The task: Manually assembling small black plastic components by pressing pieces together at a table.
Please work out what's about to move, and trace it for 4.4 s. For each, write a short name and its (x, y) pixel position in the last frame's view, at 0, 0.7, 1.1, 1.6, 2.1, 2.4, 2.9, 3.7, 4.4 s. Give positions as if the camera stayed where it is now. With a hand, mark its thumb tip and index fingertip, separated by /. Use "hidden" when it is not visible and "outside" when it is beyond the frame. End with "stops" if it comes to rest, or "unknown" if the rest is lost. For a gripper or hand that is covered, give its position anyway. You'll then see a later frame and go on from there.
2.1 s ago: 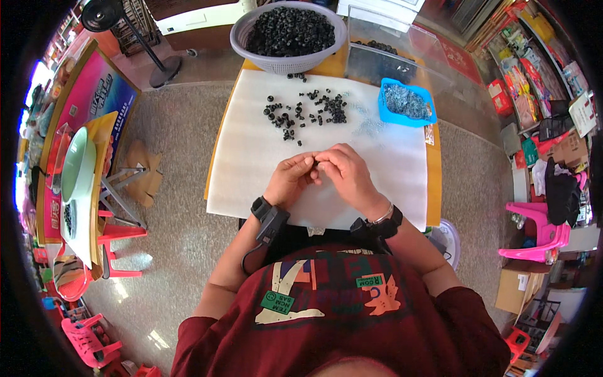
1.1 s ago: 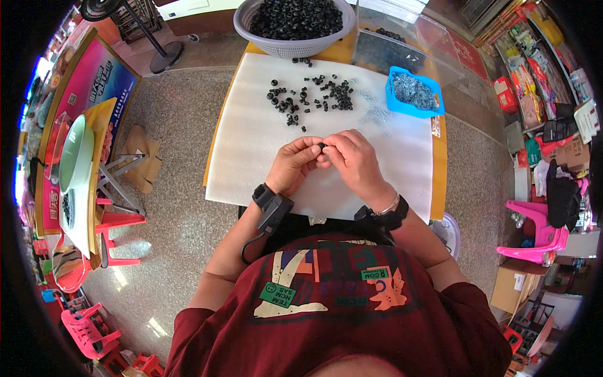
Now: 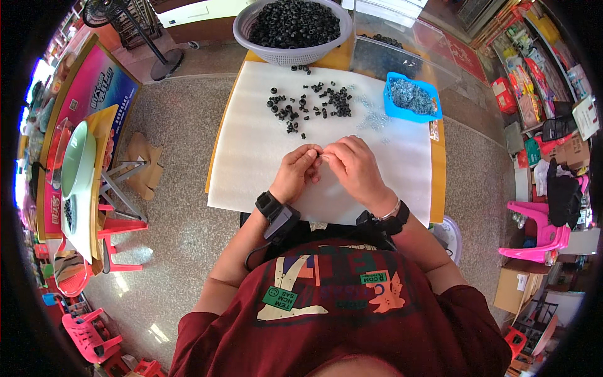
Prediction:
small black plastic cap: (318, 155) (337, 134) hidden hidden hidden hidden hidden hidden hidden
small black plastic cap: hidden hidden hidden hidden (311, 127) (314, 144) (312, 147) (315, 148) (318, 151)
left hand: (312, 151)/(323, 151) (313, 154)/(323, 144) (313, 150)/(325, 144) (310, 147)/(323, 143) (303, 142)/(310, 131) (308, 145)/(313, 133) (306, 147)/(314, 144) (307, 147)/(316, 141) (310, 151)/(319, 147)
right hand: (329, 157)/(331, 154) (342, 133)/(342, 127) (358, 72)/(358, 67) (293, 106)/(293, 105) (316, 123)/(311, 124) (320, 137)/(316, 142) (320, 144)/(322, 149) (353, 134)/(353, 131) (328, 140)/(328, 137)

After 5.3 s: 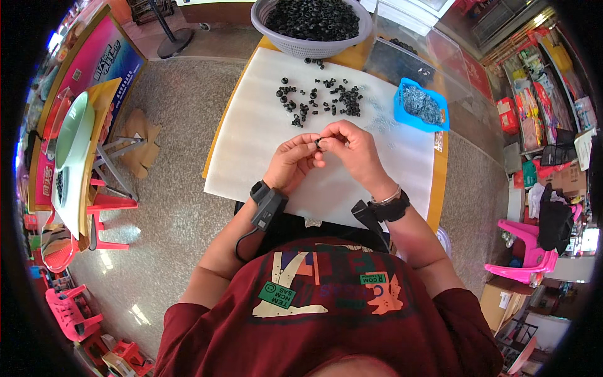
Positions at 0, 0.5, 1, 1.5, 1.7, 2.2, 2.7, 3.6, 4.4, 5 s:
small black plastic cap: (318, 143) (323, 147) (326, 150) (324, 151) (325, 149) (330, 151) hidden hidden hidden hidden
small black plastic cap: hidden hidden hidden hidden hidden hidden hidden (317, 135) (314, 141) (324, 146)
left hand: (311, 144)/(321, 138) (318, 146)/(327, 141) (322, 151)/(330, 147) (320, 149)/(331, 147) (318, 147)/(328, 144) (324, 148)/(330, 137) (316, 142)/(327, 138) (307, 135)/(317, 129) (308, 139)/(319, 136) (317, 145)/(328, 141)
right hand: (326, 141)/(325, 137) (332, 147)/(330, 141) (336, 152)/(336, 147) (335, 154)/(331, 148) (338, 150)/(336, 145) (333, 156)/(330, 147) (388, 65)/(390, 58) (323, 138)/(319, 131) (399, 148)/(398, 146) (341, 149)/(342, 148)

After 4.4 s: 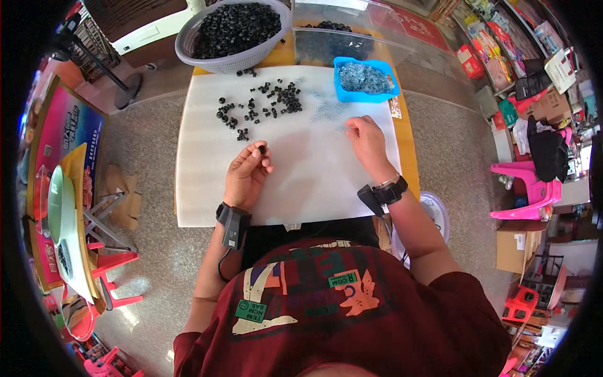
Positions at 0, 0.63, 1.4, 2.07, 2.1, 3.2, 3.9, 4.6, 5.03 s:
small black plastic cap: (262, 150) (273, 151) (267, 149) (262, 147) (262, 147) (274, 156) (275, 155) (273, 158) (281, 157)
left hand: (255, 150)/(266, 144) (266, 153)/(276, 145) (274, 158)/(284, 151) (257, 149)/(264, 140) (257, 149)/(264, 140) (271, 154)/(278, 151) (270, 155)/(280, 152) (270, 159)/(280, 153) (275, 158)/(277, 143)
right hand: (353, 129)/(351, 126) (287, 150)/(288, 148) (286, 151)/(293, 150) (266, 121)/(264, 119) (266, 122)/(265, 119) (281, 159)/(276, 151) (284, 157)/(280, 151) stops

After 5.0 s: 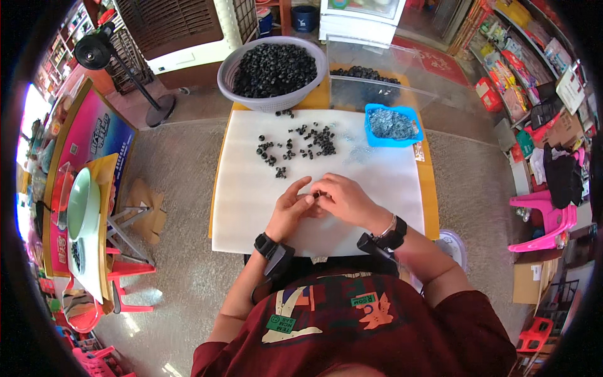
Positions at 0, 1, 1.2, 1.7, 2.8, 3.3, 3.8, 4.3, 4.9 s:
small black plastic cap: hidden hidden hidden (294, 143) (295, 186) (307, 190) (306, 189) (305, 187) (301, 184)
small black plastic insert: hidden hidden hidden hidden hidden hidden hidden (305, 154) (304, 178)
left hand: (310, 196)/(311, 182) (304, 191)/(313, 184) (305, 191)/(314, 184) (296, 187)/(305, 179) (287, 184)/(298, 179) (300, 188)/(308, 185) (309, 195)/(316, 191) (300, 188)/(307, 182) (294, 185)/(302, 180)
right hand: (322, 195)/(317, 188) (292, 115)/(300, 113) (294, 112)/(299, 112) (297, 148)/(298, 142) (372, 174)/(373, 170) (319, 189)/(319, 187) (319, 194)/(323, 191) (308, 154)/(308, 155) (310, 177)/(305, 175)

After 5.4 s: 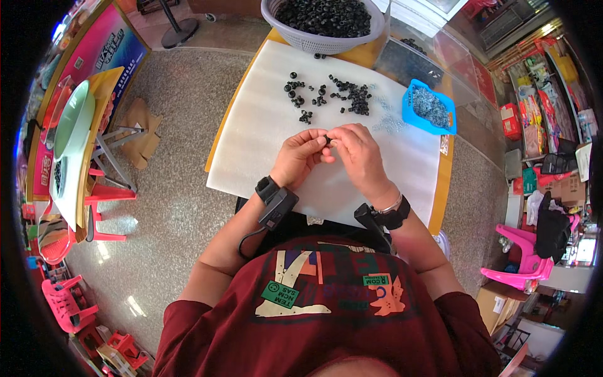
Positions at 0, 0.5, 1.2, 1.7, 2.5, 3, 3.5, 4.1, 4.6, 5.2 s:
small black plastic cap: (327, 140) hidden hidden (363, 98) hidden hidden hidden hidden hidden hidden
small black plastic cap: hidden hidden hidden hidden (302, 103) (321, 122) (326, 142) (321, 138) (323, 142) (331, 145)
left hand: (320, 137)/(329, 135) (329, 142)/(337, 141) (326, 141)/(334, 143) (322, 139)/(331, 132) (318, 136)/(331, 131) (312, 129)/(322, 125) (319, 141)/(326, 136) (316, 140)/(321, 132) (318, 143)/(325, 137) (324, 144)/(332, 139)
right hand: (339, 143)/(333, 134) (338, 150)/(336, 141) (333, 149)/(336, 142) (369, 101)/(370, 92) (307, 102)/(305, 96) (324, 128)/(318, 119) (334, 145)/(331, 138) (375, 141)/(379, 137) (386, 146)/(387, 144) (343, 145)/(341, 141)

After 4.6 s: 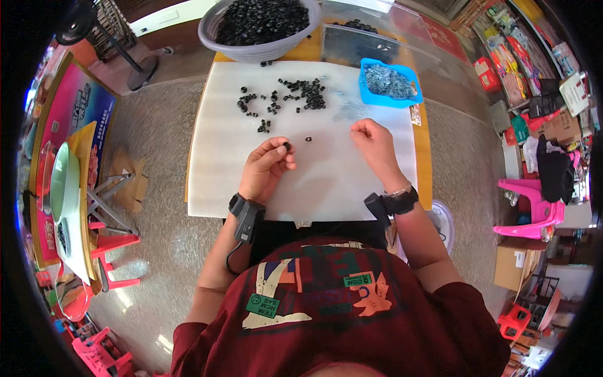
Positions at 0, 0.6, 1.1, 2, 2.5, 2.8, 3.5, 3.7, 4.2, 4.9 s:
small black plastic insert: (308, 139) hidden hidden (311, 138) (294, 143) (299, 141) hidden hidden hidden hidden
left hand: (282, 148)/(287, 141) (288, 148)/(295, 141) (291, 149)/(298, 141) (285, 144)/(292, 139) (288, 145)/(295, 138) (287, 146)/(294, 138) (291, 148)/(298, 142) (296, 151)/(302, 145) stops
right hand: (354, 134)/(354, 131) (304, 144)/(302, 141) (305, 151)/(299, 141) (316, 138)/(313, 133) (303, 142)/(296, 135) (307, 142)/(303, 138) (304, 147)/(302, 143) (305, 151)/(302, 147) (303, 152)/(302, 147) (303, 157)/(301, 148)

